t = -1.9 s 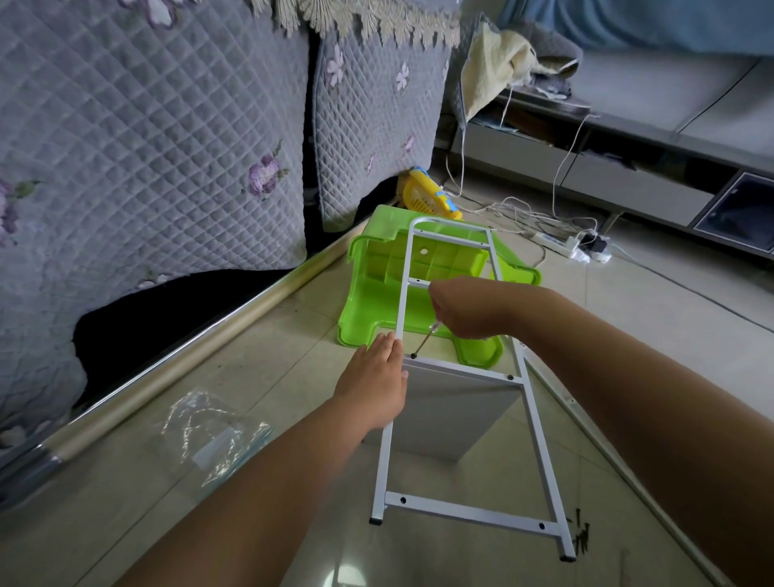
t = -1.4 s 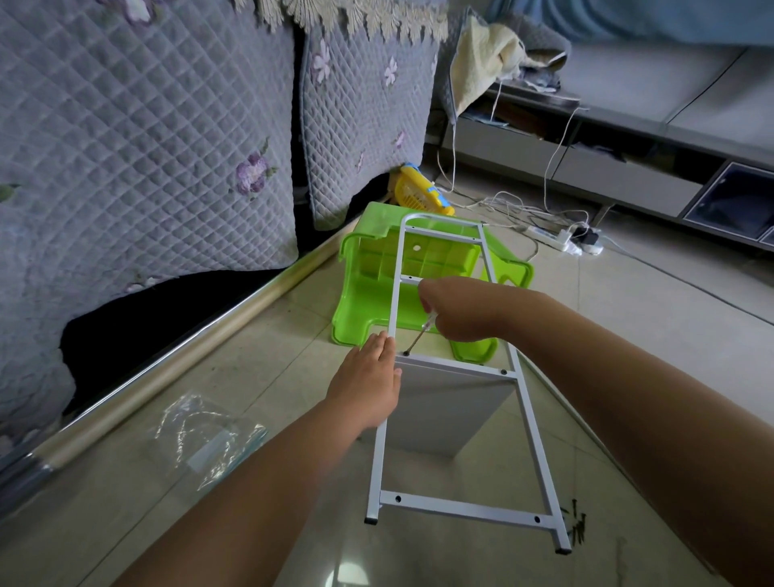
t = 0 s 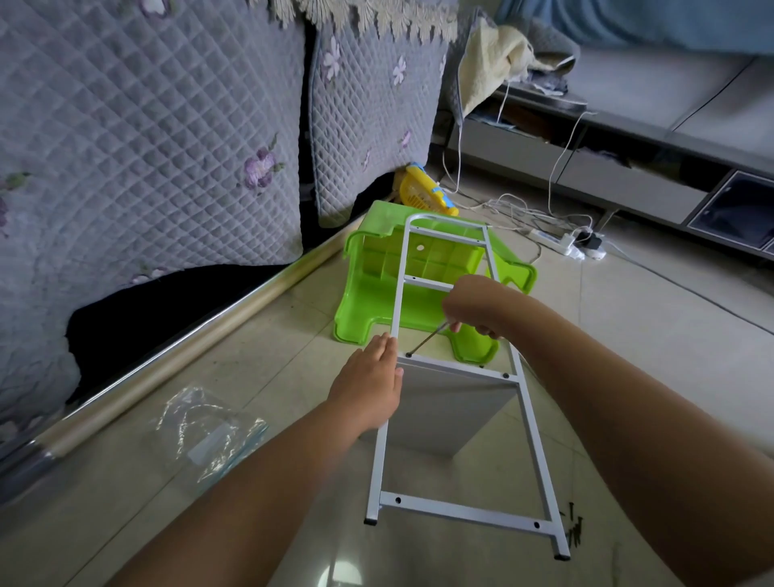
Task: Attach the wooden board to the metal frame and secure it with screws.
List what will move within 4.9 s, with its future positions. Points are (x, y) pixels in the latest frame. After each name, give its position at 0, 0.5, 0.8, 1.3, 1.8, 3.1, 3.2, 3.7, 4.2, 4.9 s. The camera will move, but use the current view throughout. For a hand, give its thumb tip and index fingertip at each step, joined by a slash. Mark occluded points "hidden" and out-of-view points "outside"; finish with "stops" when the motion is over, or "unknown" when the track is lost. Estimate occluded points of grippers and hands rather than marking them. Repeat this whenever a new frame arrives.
white metal ladder frame: (457, 368) (459, 368) (454, 365) (458, 365) (456, 370) (457, 365) (457, 365) (453, 365) (451, 361) (438, 369)
white wooden board: (443, 409) (443, 409) (442, 408) (445, 407) (441, 413) (441, 409) (441, 408) (441, 408) (448, 415) (431, 396)
clear-handled screwdriver: (433, 334) (420, 338) (427, 332) (425, 337) (431, 340) (427, 332) (455, 320) (505, 349) (516, 349) (528, 484)
left hand: (399, 361)/(393, 328) (399, 359)/(394, 327) (398, 359)/(393, 328) (399, 358)/(393, 328) (396, 361)/(392, 331) (397, 357)/(398, 325) (395, 358)/(410, 333) (372, 395)/(385, 380) (483, 377)/(478, 359) (511, 373)/(505, 318)
right hand: (458, 308)/(464, 327) (432, 319)/(439, 323) (439, 299)/(441, 325) (436, 314)/(436, 308) (449, 321)/(454, 332) (451, 309)/(450, 320) (477, 306)/(476, 322) (527, 344)/(515, 340) (535, 347)/(524, 355) (550, 490)/(543, 491)

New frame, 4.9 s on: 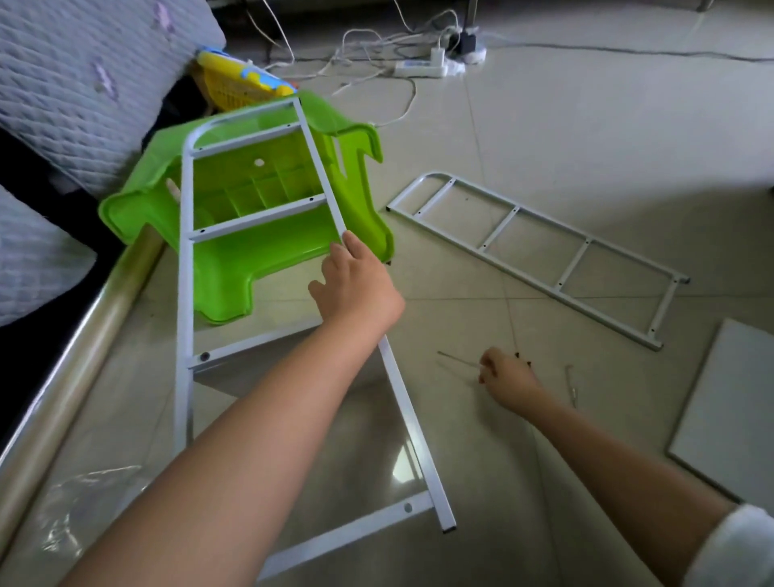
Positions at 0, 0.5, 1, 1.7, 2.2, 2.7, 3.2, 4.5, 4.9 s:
white metal ladder frame: (284, 333) (267, 331) (266, 343) (264, 351) (207, 319) (223, 270) (314, 389) (332, 351) (321, 348)
white wooden board: (290, 369) (278, 370) (286, 365) (273, 375) (311, 366) (378, 318) (478, 368) (379, 305) (342, 324)
clear-handled screwdriver: (469, 363) (519, 412) (518, 415) stops
left hand: (375, 287)/(338, 223) (372, 286)/(337, 224) (358, 285)/(325, 235) (357, 275)/(348, 271) (253, 254)/(243, 261) (192, 217)/(203, 253) (233, 361)/(245, 396) (271, 358)/(284, 354) (221, 411)/(254, 410)
right hand: (486, 364)/(482, 366) (537, 423)/(533, 420) (463, 397)/(460, 375) (378, 364)/(379, 363) (370, 346)/(372, 341) (450, 268)/(453, 258) (529, 287)/(507, 259) (291, 312)/(291, 318) (216, 392)/(223, 388)

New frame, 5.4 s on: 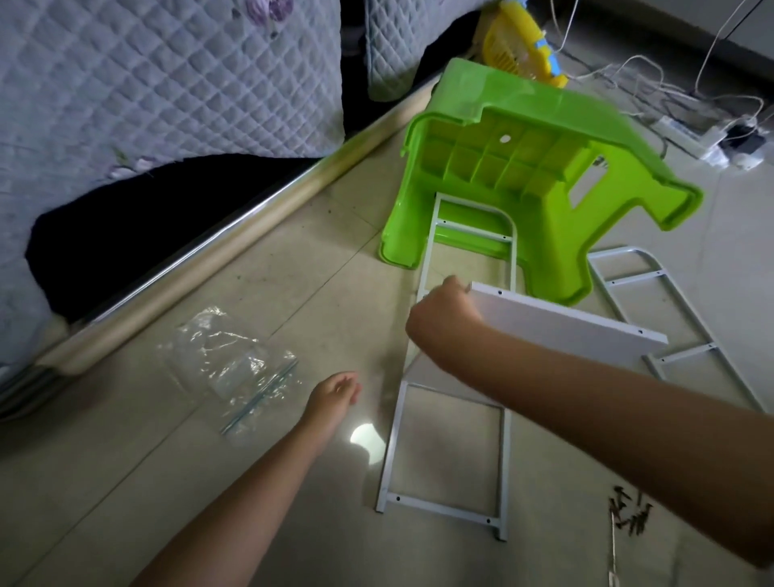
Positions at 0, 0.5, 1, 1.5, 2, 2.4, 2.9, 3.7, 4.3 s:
white metal ladder frame: (460, 357) (461, 364) (461, 368) stops
white wooden board: (520, 345) (498, 350) (504, 340) (510, 341) stops
white metal ladder frame: (689, 369) (689, 369) (689, 369) (689, 369) (670, 378) (643, 370) (643, 377) (685, 188) (564, 117)
left hand: (350, 380)/(358, 377) (395, 370)/(390, 347) (488, 293)/(448, 244) (546, 351)/(546, 336) (688, 452)/(679, 431) (656, 494)/(643, 470) (689, 466)/(667, 451) outside (640, 213)/(648, 215)
right hand: (428, 318)/(420, 316) (466, 292)/(455, 249) (604, 320)/(593, 290) (658, 358)/(652, 312) outside (759, 567)/(761, 529) outside/(766, 536) outside outside

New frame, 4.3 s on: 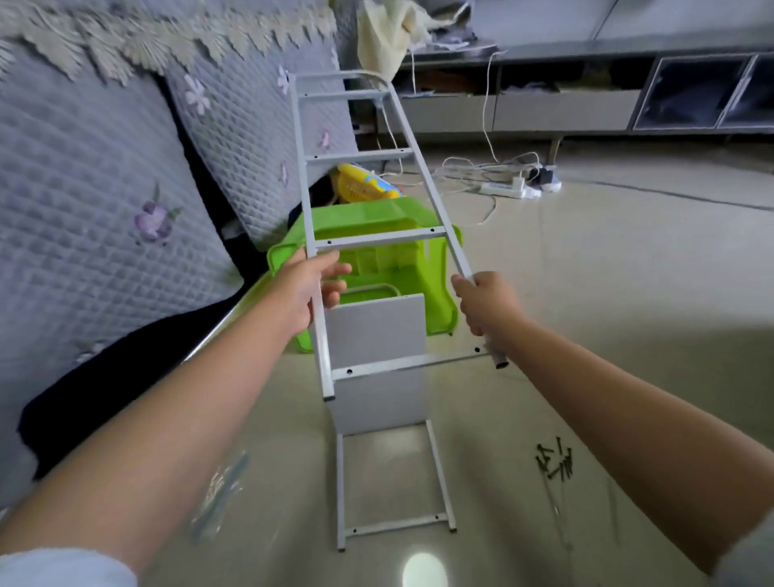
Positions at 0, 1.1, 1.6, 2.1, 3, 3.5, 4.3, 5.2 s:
white metal ladder frame: (373, 218) (367, 280) (363, 286) (361, 290) (366, 307) (367, 314) (366, 309) (366, 285)
left hand: (337, 256)/(330, 256) (330, 289)/(320, 309) (321, 291)/(303, 284) (318, 306)/(317, 294) (318, 321)/(305, 330) (320, 330)/(303, 338) (326, 328)/(319, 319) (375, 295)/(362, 284)
right hand: (455, 278)/(464, 298) (447, 326)/(456, 329) (429, 324)/(431, 312) (416, 322)/(426, 293) (407, 319)/(422, 314) (412, 325)/(425, 320) (407, 319)/(406, 295) (480, 334)/(481, 324)

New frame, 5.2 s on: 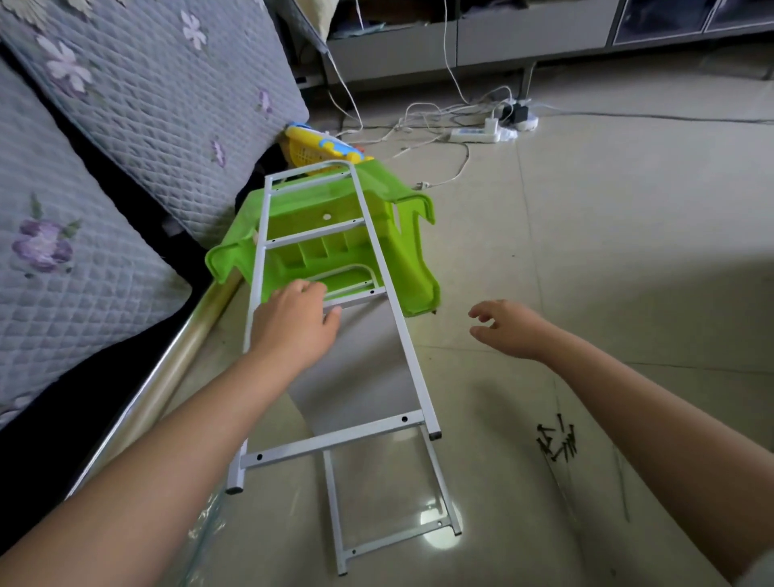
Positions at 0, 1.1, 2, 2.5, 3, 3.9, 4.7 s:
white wooden board: (351, 363) (351, 363) (351, 363) (351, 363) (351, 363) (351, 363) (345, 383)
white metal ladder frame: (324, 288) (322, 298) (322, 298) (322, 298) (325, 296) (323, 324) (328, 328)
black screw: hidden (566, 450) (599, 387) hidden hidden hidden hidden
left hand: (336, 302)/(319, 288) (495, 485)/(487, 473) (525, 405)/(518, 394) (362, 300)/(362, 289) (283, 326)/(280, 317) (287, 348)/(269, 354) (282, 358)/(257, 364)
right hand: (467, 326)/(466, 310) (566, 444)/(567, 440) (598, 386)/(585, 379) (486, 296)/(467, 312) (409, 270)/(396, 277) (377, 326)/(386, 312) (383, 331)/(417, 331)

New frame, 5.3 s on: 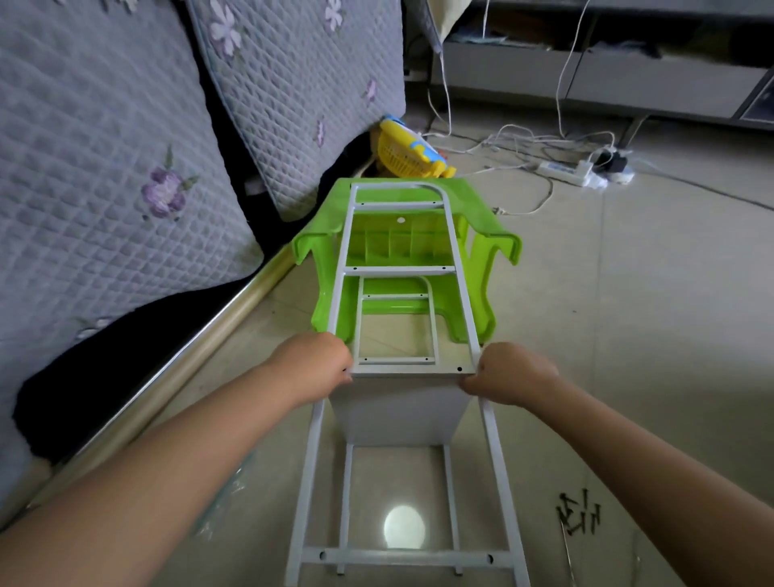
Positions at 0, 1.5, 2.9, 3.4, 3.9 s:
white metal ladder frame: (404, 357) (401, 342) (403, 357) stops
left hand: (351, 370)/(332, 370) (363, 349)/(354, 341) (414, 380)/(399, 363) (393, 352)/(375, 311) (393, 350)/(375, 309)
right hand: (458, 376)/(488, 389) (464, 354)/(486, 354) (466, 372)/(481, 379) (511, 369)/(493, 377) (496, 348)/(480, 332)

